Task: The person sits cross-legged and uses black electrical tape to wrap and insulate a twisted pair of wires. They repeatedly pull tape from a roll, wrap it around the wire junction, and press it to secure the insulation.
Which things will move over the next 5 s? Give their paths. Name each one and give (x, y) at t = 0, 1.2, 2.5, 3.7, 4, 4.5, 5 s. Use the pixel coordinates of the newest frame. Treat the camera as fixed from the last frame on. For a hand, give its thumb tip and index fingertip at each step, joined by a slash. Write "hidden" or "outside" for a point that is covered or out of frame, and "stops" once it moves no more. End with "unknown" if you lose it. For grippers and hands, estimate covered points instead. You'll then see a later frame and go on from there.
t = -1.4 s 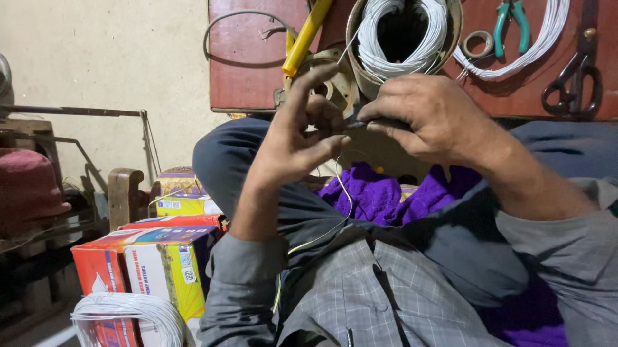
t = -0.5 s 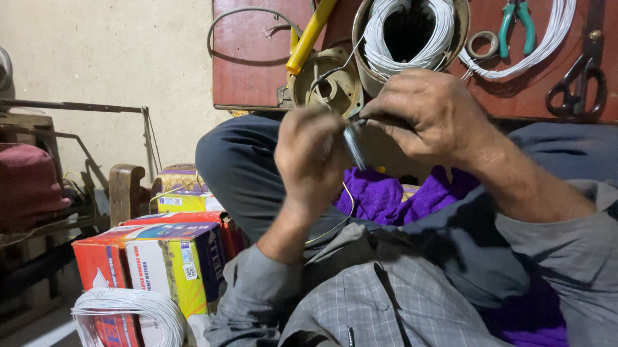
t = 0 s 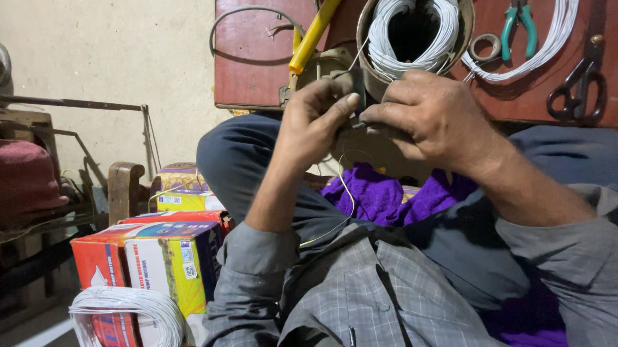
strip of black electrical tape: (355, 92) (343, 89) (329, 141) (364, 130) (342, 139) (349, 96) (354, 127)
left hand: (356, 96)/(355, 98) (354, 96)/(347, 100) (336, 130)/(324, 125) (353, 143)/(363, 134) (344, 139)/(329, 133) (362, 102)/(361, 94) (357, 122)/(344, 103)
right hand: (380, 140)/(367, 110) (371, 134)/(369, 111) (378, 132)/(368, 115) (376, 126)/(373, 112) (369, 133)/(368, 113) (372, 143)/(367, 118) (377, 129)/(372, 118)

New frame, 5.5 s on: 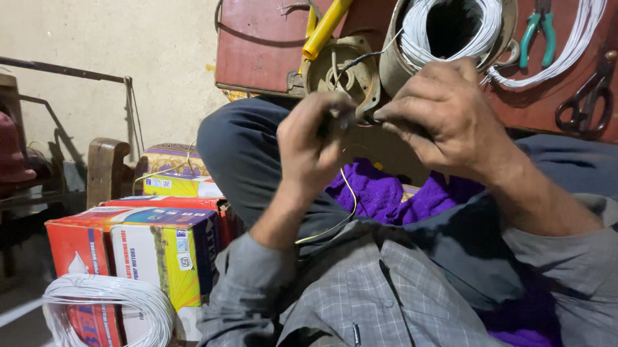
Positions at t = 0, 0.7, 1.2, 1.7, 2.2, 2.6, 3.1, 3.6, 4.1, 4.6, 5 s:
strip of black electrical tape: (344, 120) (364, 100) (379, 142) (380, 93) (361, 116) (357, 136) (374, 87) (384, 123) (354, 87) (372, 121) (371, 114)
wire pair with thick black taped splice: (373, 119) (386, 115) (382, 115) (378, 120) (384, 118) (377, 117) (375, 115) (389, 120) (376, 117) (382, 120) (402, 109)
left hand: (350, 113)/(346, 107) (364, 106)/(360, 73) (363, 148)/(370, 140) (379, 96)/(369, 95) (375, 105)/(362, 87) (345, 131)/(350, 118) (376, 93)/(360, 92) (374, 127)/(375, 113) (359, 97)/(356, 96) (362, 126)/(362, 101) (353, 123)/(366, 105)
right hand: (387, 135)/(383, 117) (400, 126)/(391, 112) (398, 121)/(392, 106) (390, 127)/(384, 110) (398, 125)/(390, 114) (402, 127)/(390, 110) (385, 126)/(386, 109) (397, 123)/(389, 112) (407, 140)/(389, 113) (383, 133)/(389, 110) (449, 109)/(455, 95)

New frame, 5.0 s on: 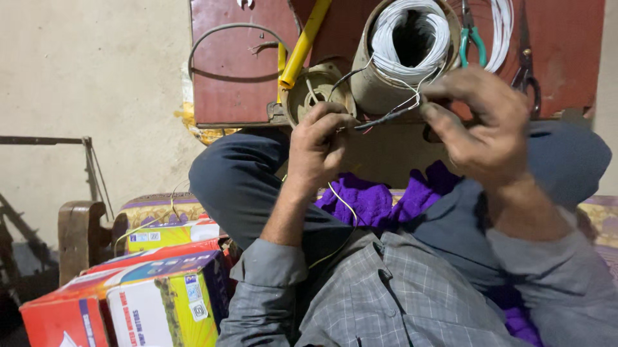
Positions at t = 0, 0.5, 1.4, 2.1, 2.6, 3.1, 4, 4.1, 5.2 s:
strip of black electrical tape: (355, 127) (359, 135) hidden hidden hidden (395, 187) (431, 126) (438, 128) (377, 133)
wire pair with thick black taped splice: (384, 118) (384, 119) (386, 113) (384, 120) (377, 74) stops
thin white and red spliced wire: (401, 118) (401, 118) (401, 118) (401, 118) (401, 118) (401, 118) (431, 110) (441, 108) (391, 125)
left hand: (340, 138)/(349, 120) (350, 137)/(348, 102) (334, 110)/(332, 113) (340, 137)/(341, 130) (383, 183)/(381, 164) (390, 189)/(394, 182) (368, 68)/(362, 21) (360, 50)/(356, 14) (369, 143)/(369, 124)
right hand: (427, 109)/(429, 97) (367, 153)/(369, 129) (363, 208)/(353, 204) (465, 164)/(476, 156) (407, 175)/(417, 171) (396, 202)/(402, 187) (434, 139)/(435, 127) (440, 136)/(439, 133) (375, 141)/(378, 132)

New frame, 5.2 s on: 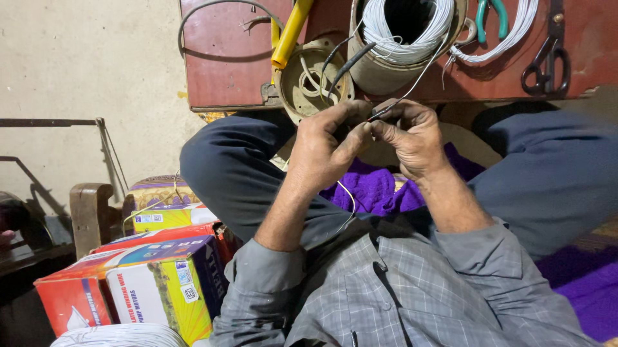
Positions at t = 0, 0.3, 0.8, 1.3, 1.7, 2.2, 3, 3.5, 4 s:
green-handled pliers: (490, 5) (490, 5) (490, 5) (490, 5) (490, 5) (490, 5) outside (463, 107) (141, 181)
thin white and red spliced wire: (384, 110) (383, 112) (384, 115) (353, 81) (370, 108) stops
left hand: (364, 128)/(366, 107) (363, 127)/(365, 117) (364, 130)/(362, 116) (334, 93)/(333, 90) (353, 117)/(354, 110) (349, 135)/(350, 107) (349, 165)/(352, 150) (373, 165)/(365, 133) (140, 172)/(135, 153)
right hand: (373, 125)/(378, 115) (373, 129)/(375, 118) (374, 133)/(369, 129) (401, 236)/(396, 233) (376, 122)/(375, 119) (463, 27)/(470, 18) outside (461, 127)/(476, 125) (344, 188)/(347, 178)

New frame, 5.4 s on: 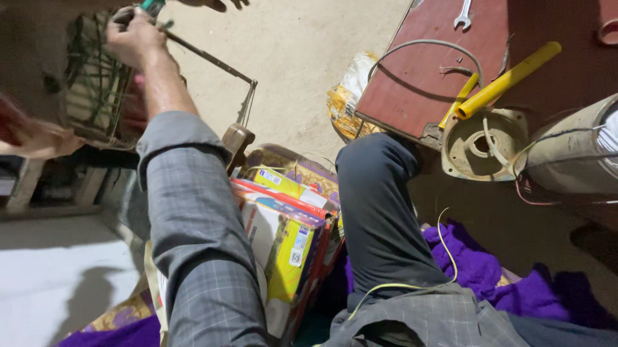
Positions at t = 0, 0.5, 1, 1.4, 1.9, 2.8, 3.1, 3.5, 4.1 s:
green-handled pliers: (147, 10) (188, 42) hidden hidden hidden hidden hidden hidden hidden
strip of black electrical tape: hidden hidden (562, 233) (523, 226) (525, 249) (513, 198) (515, 200) (505, 202) (524, 210)
thin white and red spliced wire: (565, 201) (565, 201) (565, 201) (565, 201) (565, 201) (546, 202) (549, 203) (548, 203) (576, 209)
left hand: outside (177, 15)/(170, 18) (293, 13)/(291, 16) (497, 235)/(498, 223) (518, 252)/(527, 239) (497, 207)/(508, 173) (508, 207)/(512, 191) (500, 201)/(504, 191) (502, 211)/(514, 198)

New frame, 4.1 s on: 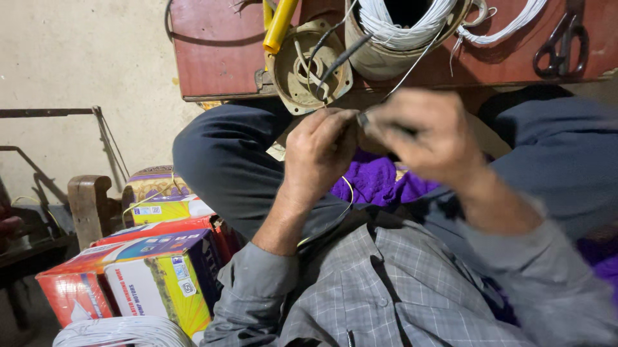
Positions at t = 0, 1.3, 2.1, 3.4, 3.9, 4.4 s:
strip of black electrical tape: (362, 120) (359, 115) (380, 113) (361, 110) (362, 113) (369, 124)
thin white and red spliced wire: (379, 105) (366, 110) (363, 108) (369, 100) stops
left hand: (354, 127)/(352, 112) (351, 121)/(347, 120) (349, 126)/(344, 115) (344, 117)/(348, 110) (345, 115)/(349, 111) (346, 115)/(340, 104)
right hand: (373, 128)/(377, 116) (370, 130)/(363, 111) (389, 123)/(385, 118) (370, 113)/(378, 101) (372, 108)/(373, 98) (381, 141)/(377, 125)

